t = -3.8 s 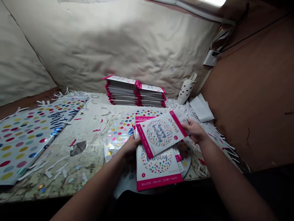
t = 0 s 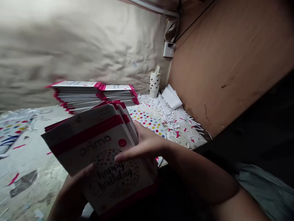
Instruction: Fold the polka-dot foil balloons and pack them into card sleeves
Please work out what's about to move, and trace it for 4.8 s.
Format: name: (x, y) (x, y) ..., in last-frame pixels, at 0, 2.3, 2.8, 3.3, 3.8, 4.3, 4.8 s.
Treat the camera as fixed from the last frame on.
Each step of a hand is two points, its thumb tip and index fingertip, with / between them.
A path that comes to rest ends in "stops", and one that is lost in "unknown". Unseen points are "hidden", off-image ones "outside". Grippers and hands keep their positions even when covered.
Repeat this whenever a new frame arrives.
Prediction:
stack of pink and white card sleeves: (105, 158) (194, 124) stops
polka-dot foil birthday balloon: (145, 122) (145, 122) (145, 122) (145, 122) (97, 162) (99, 160) (96, 160)
right hand: (118, 165)/(115, 128) (134, 200)/(129, 175) (135, 204)/(128, 177) (128, 193)/(115, 194) (124, 195)/(113, 196) (108, 197)/(108, 185) (112, 181)/(107, 189)

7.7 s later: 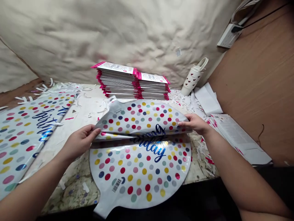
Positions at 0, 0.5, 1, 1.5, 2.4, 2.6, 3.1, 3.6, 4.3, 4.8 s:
polka-dot foil birthday balloon: (142, 120) (142, 124) (144, 122) (143, 124) (123, 124) (121, 123) (153, 95) (142, 152) (144, 145) (140, 143)
left hand: (103, 130)/(100, 135) (127, 150)/(124, 134) (130, 153)/(127, 140) (133, 153)/(130, 137) unknown
right hand: (179, 125)/(180, 125) (175, 121)/(177, 124) (146, 132)/(146, 124) (180, 139)/(187, 128) (117, 153)/(103, 140) (120, 148)/(115, 138) (160, 102)/(156, 96) (160, 164)/(152, 163) (169, 155)/(164, 158) (161, 134)/(164, 139)

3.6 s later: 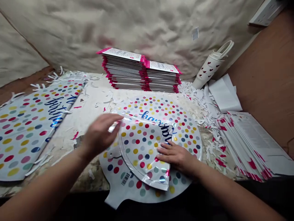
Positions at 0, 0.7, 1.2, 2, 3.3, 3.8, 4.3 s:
polka-dot foil birthday balloon: (146, 147) (149, 139) (144, 137) (144, 140) (156, 132) (144, 129) (159, 130)
pink and white card sleeve: hidden hidden hidden hidden hidden (271, 142) (164, 143)
left hand: (121, 126)/(125, 119) (161, 141)/(167, 130) (147, 160)/(149, 140) (147, 156)/(148, 142) (134, 133)/(134, 134) (143, 130)/(142, 123) unknown
right hand: (165, 161)/(156, 158) (175, 152)/(169, 155) (168, 129)/(171, 134) (165, 161)/(157, 157) (149, 136)/(149, 124) (221, 122)/(235, 115) (165, 157)/(156, 151)

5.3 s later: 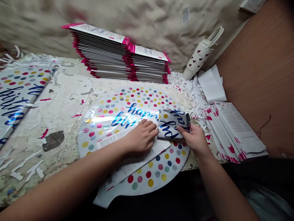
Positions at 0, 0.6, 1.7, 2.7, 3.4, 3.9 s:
polka-dot foil birthday balloon: (174, 125) (166, 134) (138, 126) hidden hidden hidden
pink and white card sleeve: (133, 157) (132, 156) (145, 121) (134, 147) (136, 150) (127, 132)
left hand: (153, 140)/(155, 137) (155, 145)/(154, 144) unknown
right hand: (177, 128)/(177, 126) (169, 126)/(171, 129) (154, 141)/(150, 131) (141, 140)/(135, 139) (149, 136)/(147, 139) (147, 143)/(133, 132)

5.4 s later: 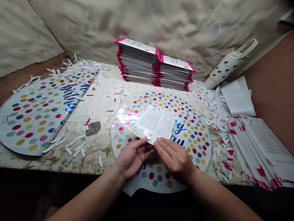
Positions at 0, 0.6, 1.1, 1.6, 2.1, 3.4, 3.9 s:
pink and white card sleeve: (154, 125) (155, 127) (188, 68) (176, 58) (180, 61) stops
polka-dot foil birthday balloon: (161, 138) (161, 138) (161, 138) (161, 138) (165, 138) (166, 136) (163, 131)
left hand: (148, 139)/(148, 137) (147, 136)/(148, 136) (162, 174)/(173, 165) (159, 173)/(159, 177) (158, 166)/(156, 168) (122, 156)/(139, 149) (127, 153)/(139, 146)
right hand: (160, 151)/(154, 145) (165, 153)/(169, 153) (192, 83)/(189, 85) (171, 69)/(168, 81) (166, 174)/(164, 170) (190, 137)/(184, 123) (203, 173)/(197, 142)

